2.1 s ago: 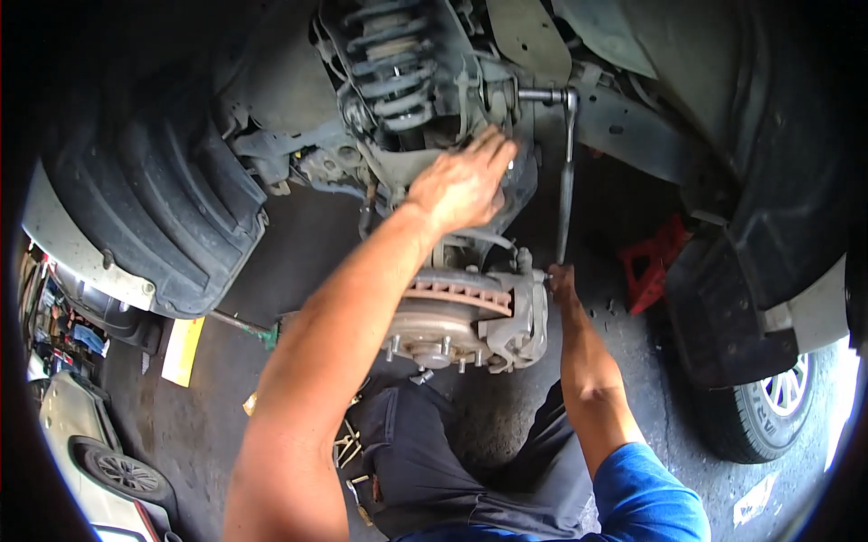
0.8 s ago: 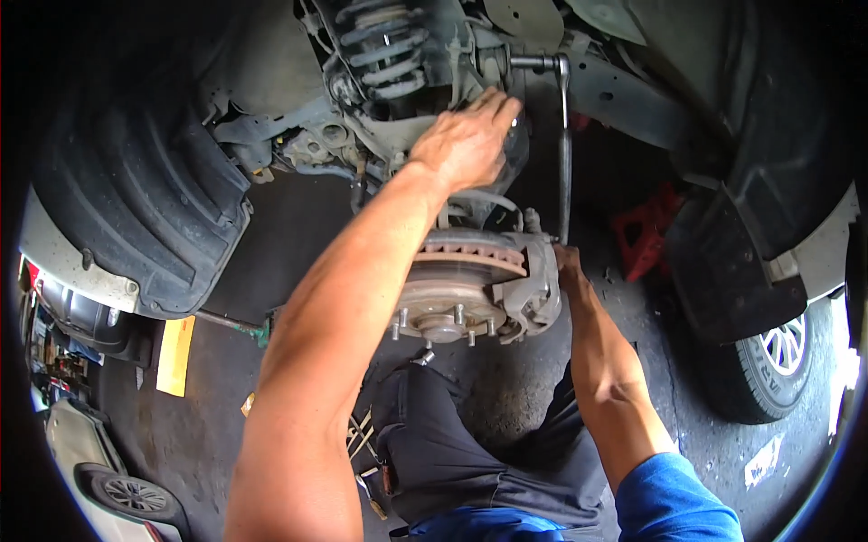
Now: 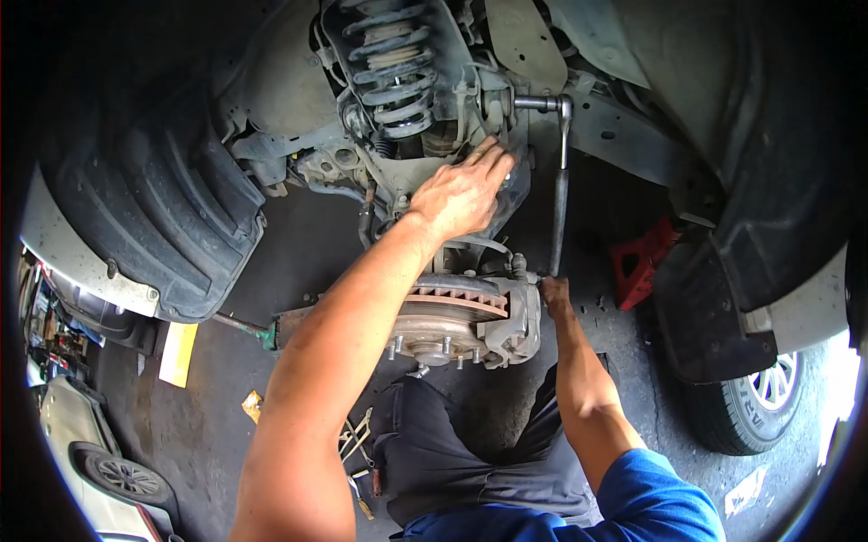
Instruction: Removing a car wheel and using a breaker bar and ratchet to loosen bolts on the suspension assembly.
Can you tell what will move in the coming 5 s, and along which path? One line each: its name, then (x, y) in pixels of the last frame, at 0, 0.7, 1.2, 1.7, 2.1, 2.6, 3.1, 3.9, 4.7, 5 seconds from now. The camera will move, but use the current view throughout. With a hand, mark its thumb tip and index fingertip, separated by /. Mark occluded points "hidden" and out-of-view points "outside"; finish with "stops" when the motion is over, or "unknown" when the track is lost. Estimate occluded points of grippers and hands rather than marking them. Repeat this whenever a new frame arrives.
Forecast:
long-handled ratchet with socket: (562, 183) (563, 180) (570, 186) (543, 193) (524, 187) (550, 169) (544, 184) (544, 180) (533, 184) (550, 184)
silver combination wrench: (505, 171) (506, 167) (511, 165) (494, 160) (494, 160) (494, 160) (494, 160) (494, 160) (476, 175) (497, 171)
left hand: (485, 194)/(506, 158) (481, 193)/(493, 158) (486, 192)/(498, 155) (513, 190)/(498, 143) (516, 111)/(524, 87) (532, 111)/(531, 95) (532, 115)/(567, 96) (551, 162)/(526, 128) (491, 207)/(502, 154) (476, 208)/(503, 151)
right hand: (538, 291)/(538, 287) (533, 283)/(533, 292) (538, 293)/(536, 298) (525, 293)/(525, 303) (512, 285)/(517, 299) (529, 213)/(537, 225) (525, 257)/(530, 274) (529, 257)/(535, 274) (523, 258)/(523, 269) (525, 257)/(530, 272)

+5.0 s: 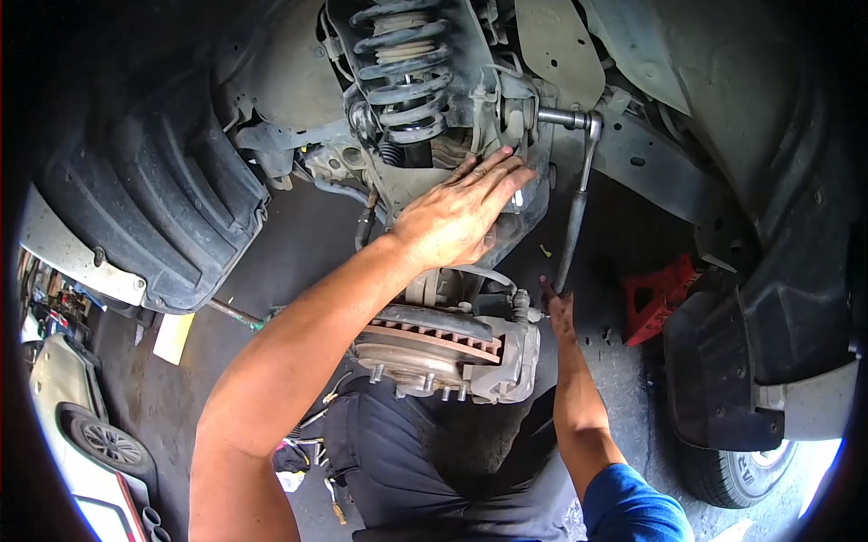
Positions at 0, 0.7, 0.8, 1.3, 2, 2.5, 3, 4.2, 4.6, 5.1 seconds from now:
long-handled ratchet with socket: (578, 205) (596, 199) (564, 199) (573, 201) (604, 199) (590, 209) (573, 210) (590, 212) (572, 214) (575, 209)
silver combination wrench: (515, 191) (534, 187) (497, 192) (509, 190) (535, 183) (523, 194) (506, 196) (525, 192) (501, 197) (508, 190)
left hand: (489, 228)/(526, 168) (493, 217)/(533, 173) (479, 221)/(517, 176) (485, 219)/(517, 175) (514, 215)/(545, 168) (499, 227)/(529, 179) (489, 229)/(517, 183) stops
right hand: (541, 279)/(545, 296) (552, 287)/(550, 292) (541, 286)/(540, 295) (542, 283)/(542, 298) (566, 289)/(569, 297) (553, 310)/(555, 315) (544, 302)/(545, 313) (549, 312)/(546, 321) stops

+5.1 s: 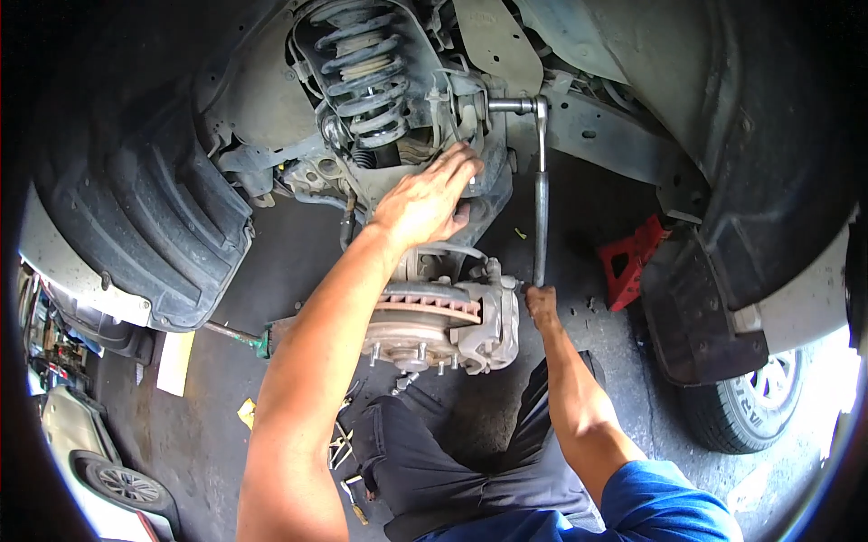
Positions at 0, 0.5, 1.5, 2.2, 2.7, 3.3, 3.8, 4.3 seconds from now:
long-handled ratchet with socket: (541, 188) (553, 180) (531, 187) (561, 178) (533, 174) (523, 172) (520, 172) (534, 173)
silver combination wrench: (469, 175) (480, 160) (457, 171) (453, 164) (453, 164) (453, 164) (453, 164) (466, 166)
left hand: (460, 210)/(472, 166) (471, 198)/(477, 150) (476, 205)/(475, 161) (519, 109)/(522, 93) (513, 106)/(522, 89) (505, 113)/(540, 94) (459, 224)/(459, 146) (452, 216)/(475, 153)
right hand: (525, 286)/(526, 296) (533, 285)/(534, 294) (526, 286)/(526, 297) (523, 249)/(532, 261) (517, 244)/(524, 264) (510, 246)/(518, 265) (514, 248)/(514, 259) (519, 250)/(520, 262)

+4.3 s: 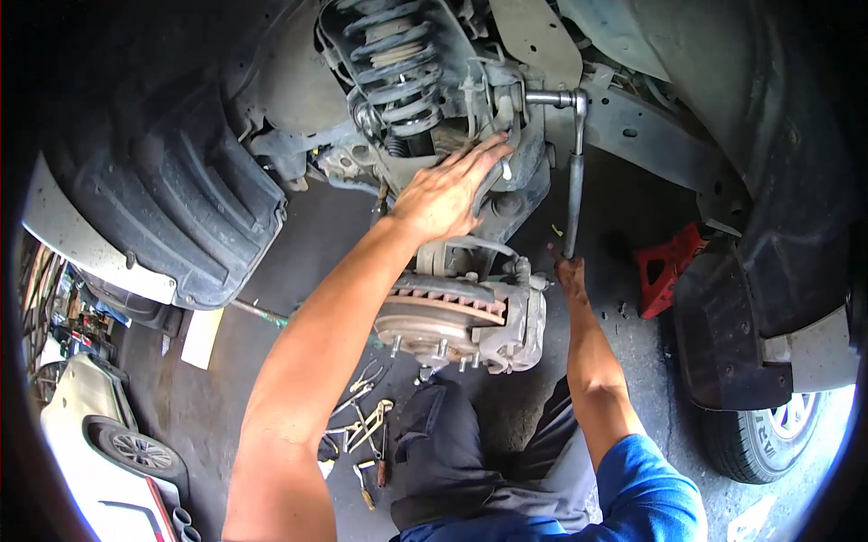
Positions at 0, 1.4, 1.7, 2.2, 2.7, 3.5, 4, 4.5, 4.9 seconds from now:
long-handled ratchet with socket: (576, 171) (581, 180) (580, 180) (596, 168) (561, 185) (589, 168) (590, 179) (605, 155) (669, 185)
silver combination wrench: (503, 161) (503, 169) (502, 166) (518, 150) (481, 175) (510, 151) (512, 164) (520, 167) (527, 160)
left hand: (486, 213)/(512, 148) (479, 216)/(503, 154) (484, 216)/(511, 150) (487, 203)/(511, 138) (478, 214)/(504, 153) (481, 207)/(504, 144) (494, 216)/(508, 151) (519, 189)/(516, 152) (502, 168)/(518, 140)
right hand: (557, 250)/(557, 261) (559, 268)/(560, 278) (562, 268)/(564, 278) (563, 265)/(566, 274) (561, 275)/(560, 283) (564, 266)/(561, 274) (566, 266)/(565, 277) (568, 213)/(570, 223) (619, 249)/(625, 250)

